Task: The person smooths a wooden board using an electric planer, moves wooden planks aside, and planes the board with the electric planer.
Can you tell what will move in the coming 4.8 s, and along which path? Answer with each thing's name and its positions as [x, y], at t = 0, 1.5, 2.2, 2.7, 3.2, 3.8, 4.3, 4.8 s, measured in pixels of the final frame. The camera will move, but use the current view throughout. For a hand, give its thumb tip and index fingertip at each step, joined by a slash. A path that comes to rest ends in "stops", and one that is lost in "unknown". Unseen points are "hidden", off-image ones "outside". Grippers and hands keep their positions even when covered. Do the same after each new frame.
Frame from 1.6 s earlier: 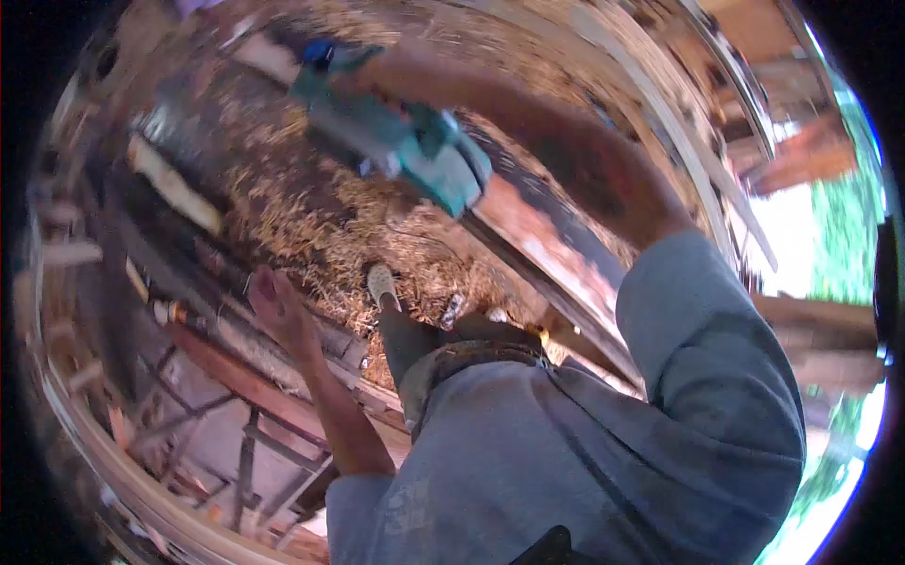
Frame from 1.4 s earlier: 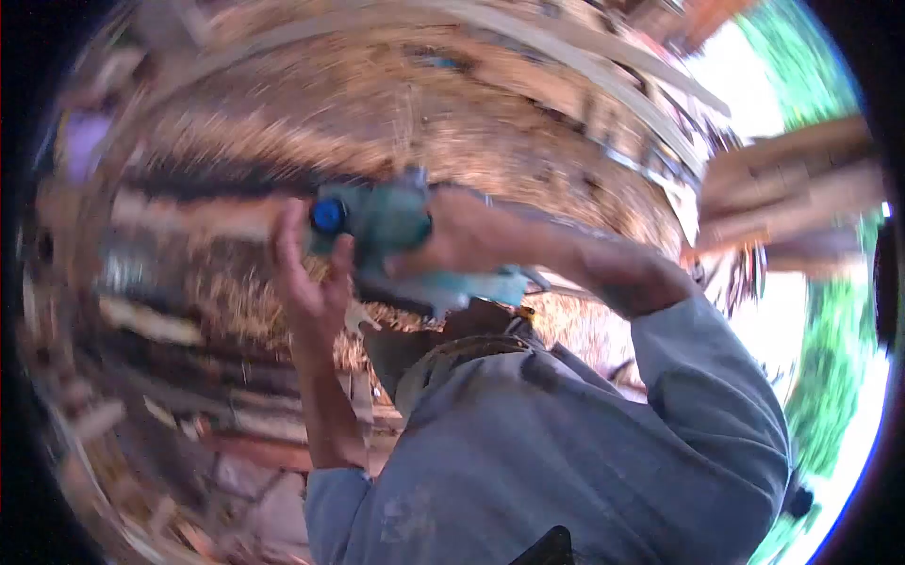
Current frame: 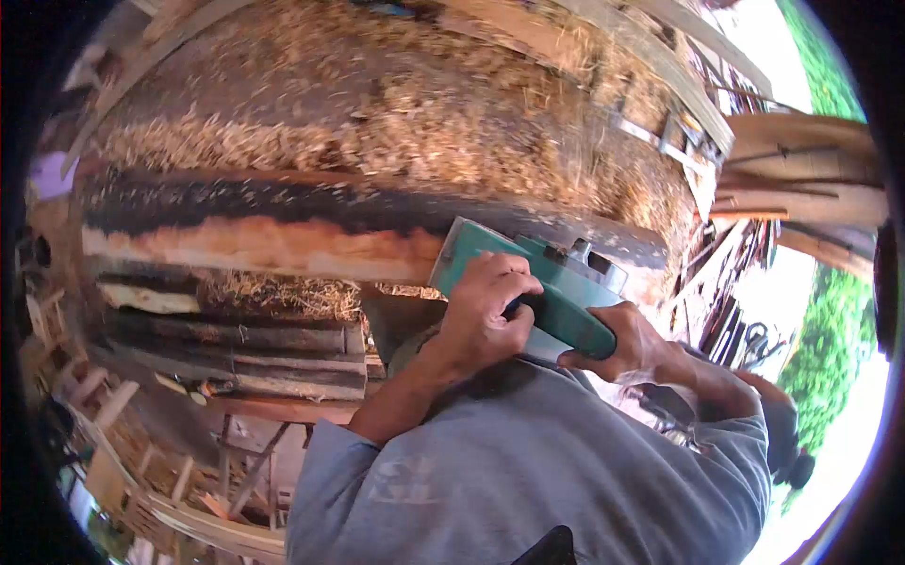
green electric planer: [534, 290] [89, 289] [328, 330] [102, 291] [76, 252] [174, 299] [401, 304] [118, 266]
black power cord: hidden hidden [446, 411] [112, 336] hidden hidden hidden hidden
left hand: [520, 304]/[533, 290] [248, 413]/[239, 410] [285, 278]/[264, 260] [83, 243]/[82, 234] [50, 223]/[51, 216] [148, 243]/[151, 243] [383, 281]/[372, 257] [116, 244]/[101, 230]
right hand: [566, 367]/[586, 343] [64, 297]/[74, 282] [364, 364]/[390, 335] [95, 317]/[113, 294] [46, 278]/[57, 262] [180, 343]/[196, 304] [453, 377]/[479, 340] [118, 321]/[147, 284]

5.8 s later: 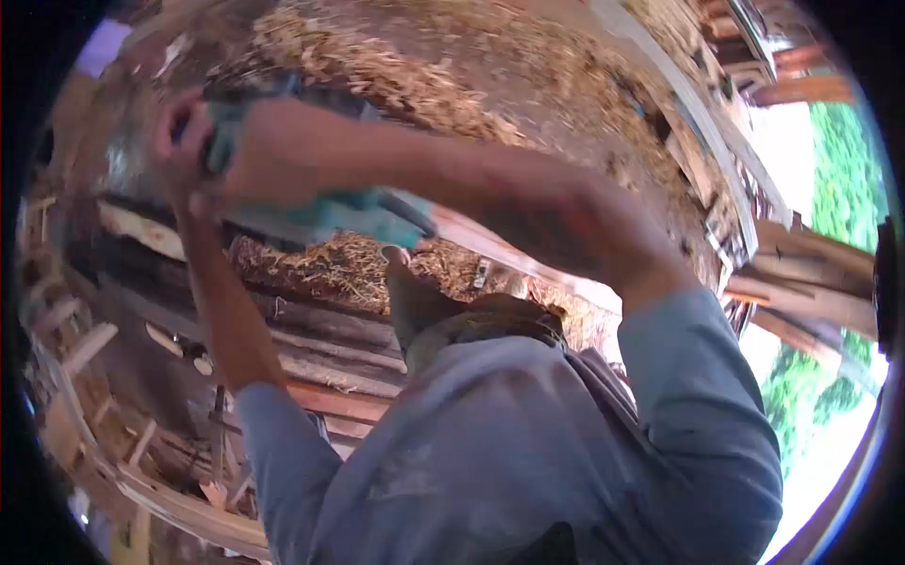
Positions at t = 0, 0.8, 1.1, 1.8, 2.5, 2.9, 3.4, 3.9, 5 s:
green electric planer: [304, 177] [719, 366] [719, 361] [701, 334] [620, 299] [519, 286] [301, 257] [183, 183] [715, 363]
black power cord: hidden hidden hidden hidden hidden hidden [427, 295] [285, 211] hidden
left hand: [201, 113]/[196, 93] [721, 365]/[726, 363] [721, 363]/[728, 360] [699, 340]/[710, 335] [628, 297]/[638, 287] [489, 260]/[468, 237] [329, 396]/[316, 394] [302, 423]/[294, 420] [713, 367]/[719, 364]
right hand: [214, 212]/[275, 176] [720, 388]/[720, 384] [722, 386]/[723, 380] [709, 373]/[710, 365] [641, 363]/[647, 342] [550, 327]/[558, 307] [229, 231]/[292, 212] [165, 200]/[207, 173] [717, 388]/[717, 380]

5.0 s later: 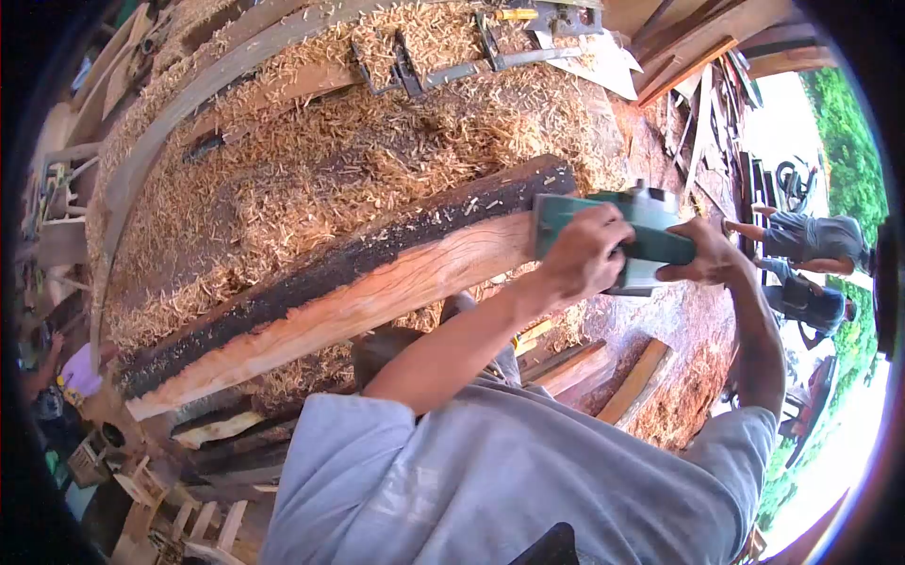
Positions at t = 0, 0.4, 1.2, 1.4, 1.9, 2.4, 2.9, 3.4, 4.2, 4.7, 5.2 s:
green electric planer: [622, 240] [599, 241] [276, 373] [216, 403] [162, 453] [148, 474] [254, 426] [653, 240] [329, 356] [196, 438] [162, 449]
black power cord: hidden hidden hidden hidden [175, 461] [167, 469] [326, 446] hidden hidden [241, 472] [184, 440]
left hand: [618, 254]/[625, 239] [596, 262]/[601, 246] [281, 383]/[263, 379] [214, 406]/[201, 402] [190, 477]/[186, 480] [271, 502]/[268, 501] [213, 434]/[189, 431] [658, 246]/[662, 233] [319, 344]/[304, 339] [201, 456]/[192, 458] [385, 422]/[385, 427]
right hand: [663, 280]/[667, 257] [646, 283]/[655, 255] [315, 428]/[329, 390] [241, 445]/[249, 410] [149, 458]/[152, 445] [156, 468]/[157, 451] [251, 443]/[253, 410] [689, 274]/[689, 252] [378, 409]/[394, 363] [191, 443]/[199, 430] [141, 461]/[141, 447]

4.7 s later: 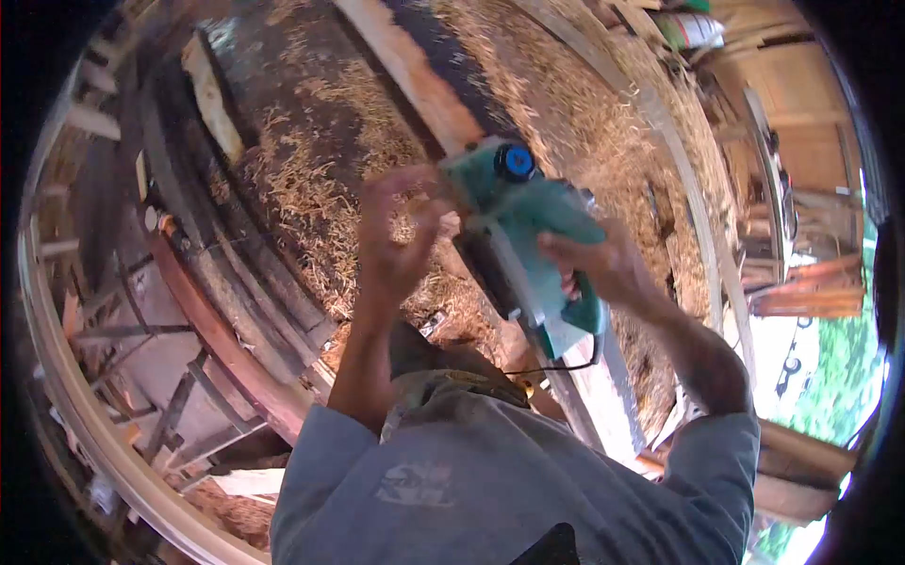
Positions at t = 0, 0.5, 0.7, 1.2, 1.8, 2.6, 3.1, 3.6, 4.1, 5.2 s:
green electric planer: [526, 243] [371, 66] [366, 25] [347, 18] [551, 322] [354, 13] [387, 62] [617, 438] [622, 440] [384, 75]
black power cord: [552, 369] [444, 159] [432, 104] [505, 244] [578, 425] [458, 210] [409, 218] [468, 390] [596, 495] [426, 267]
left hand: [440, 208]/[419, 173] [336, 367]/[324, 364] [363, 399]/[356, 401] [318, 348]/[310, 344] [409, 368]/[405, 365] [445, 280]/[438, 242] [399, 336]/[392, 316] [493, 421]/[501, 398] [502, 451]/[507, 433] [364, 353]/[346, 329]
right hand: [540, 245]/[558, 268] outside/[387, 15] outside outside [600, 345]/[606, 357] outside outside/[382, 3] [625, 466]/[628, 463] [625, 478]/[630, 473] [385, 16]/[414, 45]

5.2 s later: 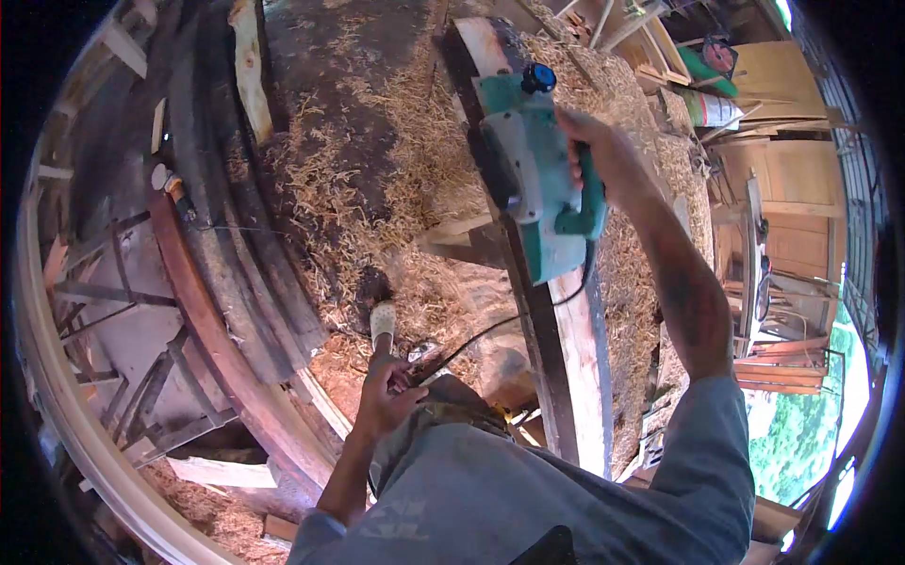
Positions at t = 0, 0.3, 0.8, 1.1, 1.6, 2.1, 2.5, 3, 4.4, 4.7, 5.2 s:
green electric planer: [537, 167] [507, 95] [494, 42] [579, 254] [610, 509] [603, 524] [607, 504] [614, 472] [516, 80] [523, 84] [623, 482]
black power cord: [495, 326] [479, 266] [465, 219] [494, 332] [566, 530] [561, 539] [552, 524] [563, 504] [507, 276] [505, 259] [545, 506]
left hand: [424, 392]/[408, 367] [412, 381]/[393, 356] [429, 374]/[408, 351] [407, 413]/[388, 394] [535, 512]/[545, 496] [548, 533]/[555, 521] [532, 525]/[537, 511] [523, 509]/[527, 494] [471, 407]/[456, 385] [472, 411]/[451, 390] [504, 508]/[509, 490]
right hand: [559, 113]/[571, 152] [516, 22]/[540, 52] outside/[504, 3] [595, 197]/[593, 217] [606, 534]/[605, 530] [599, 548]/[602, 544] [607, 532]/[609, 525] [613, 496]/[611, 485] outside/[515, 27] [518, 5]/[531, 50] [624, 488]/[623, 472]

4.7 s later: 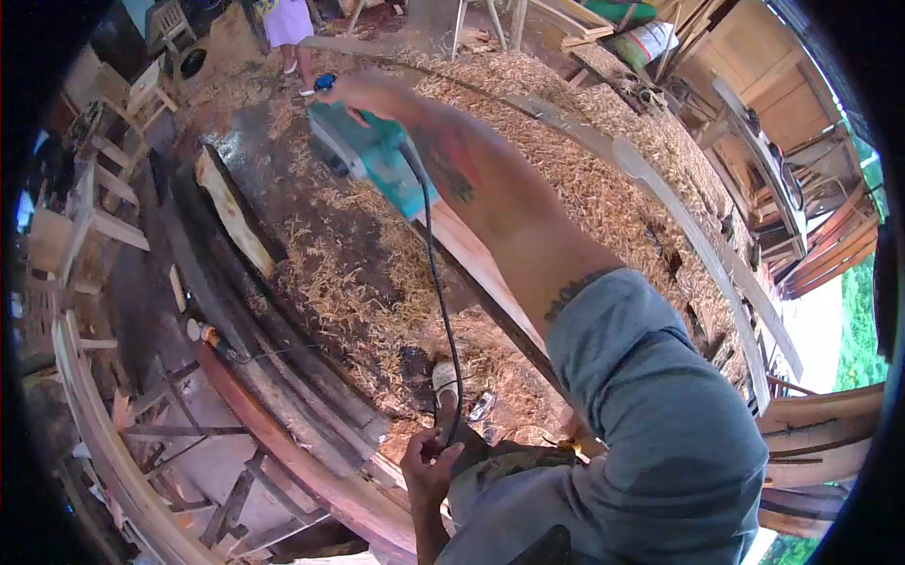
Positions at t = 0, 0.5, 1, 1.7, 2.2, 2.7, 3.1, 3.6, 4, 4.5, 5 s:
green electric planer: [368, 148] [674, 472] [704, 512] [701, 493] [704, 487] [699, 475] [675, 446] [592, 378] [503, 316] [421, 241] [358, 152]
black power cord: [440, 297] [614, 519] [675, 554] hidden hidden hidden [705, 487] [606, 456] [538, 425] [535, 329] [477, 275]
left hand: [459, 445]/[437, 431] [560, 533]/[559, 514] [639, 557]/[645, 542] [605, 530]/[601, 523] [708, 468]/[706, 464] [711, 440]/[699, 446] [669, 384]/[665, 395] [417, 416]/[417, 416] [511, 416]/[488, 402] [530, 404]/[502, 375] [493, 408]/[465, 390]
right hand: [318, 96]/[357, 118] [676, 478]/[672, 460] [707, 537]/[709, 528] [706, 520]/[706, 512] [701, 513]/[701, 505] [697, 499]/[697, 489] [670, 473]/[674, 464] [592, 385]/[609, 385] [496, 280]/[527, 300] [392, 185]/[440, 210] [317, 113]/[348, 115]

